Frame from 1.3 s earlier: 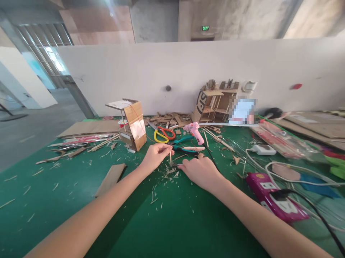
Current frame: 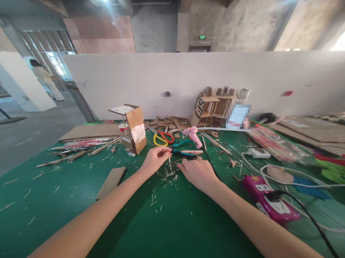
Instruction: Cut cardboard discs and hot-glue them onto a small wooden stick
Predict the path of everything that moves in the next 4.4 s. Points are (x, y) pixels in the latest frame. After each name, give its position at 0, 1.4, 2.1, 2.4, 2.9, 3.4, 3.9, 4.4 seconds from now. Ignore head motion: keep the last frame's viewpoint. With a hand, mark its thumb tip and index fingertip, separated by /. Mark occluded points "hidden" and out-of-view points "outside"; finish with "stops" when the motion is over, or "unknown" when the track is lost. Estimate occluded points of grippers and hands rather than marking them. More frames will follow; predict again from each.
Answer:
right hand: (181, 164)/(187, 167) (183, 169)/(192, 173) (184, 168)/(193, 172) (183, 166)/(190, 169) (183, 167)/(191, 170) (183, 168)/(191, 170) (183, 166)/(190, 168) (183, 167)/(191, 171)

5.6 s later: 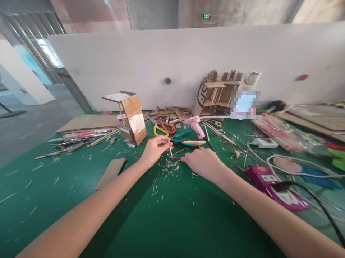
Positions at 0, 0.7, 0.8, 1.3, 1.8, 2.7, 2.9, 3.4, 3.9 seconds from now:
short wooden stick: (171, 150) (172, 145) (173, 145) (178, 150) (170, 145) (172, 153) stops
craft knife: (178, 159) (183, 154) (185, 144) (188, 141) (184, 145) (177, 155) stops
left hand: (173, 143)/(171, 141) (175, 148)/(174, 141) (176, 148)/(174, 144) (180, 152)/(178, 149) (169, 138)/(169, 138) (173, 147)/(173, 144) stops
right hand: (185, 158)/(192, 161) (187, 155)/(197, 163) (188, 147)/(196, 158) (184, 147)/(187, 153) (186, 147)/(191, 156) (182, 155)/(191, 158) (182, 155)/(189, 154) (185, 155)/(188, 156) (188, 157)/(187, 159)

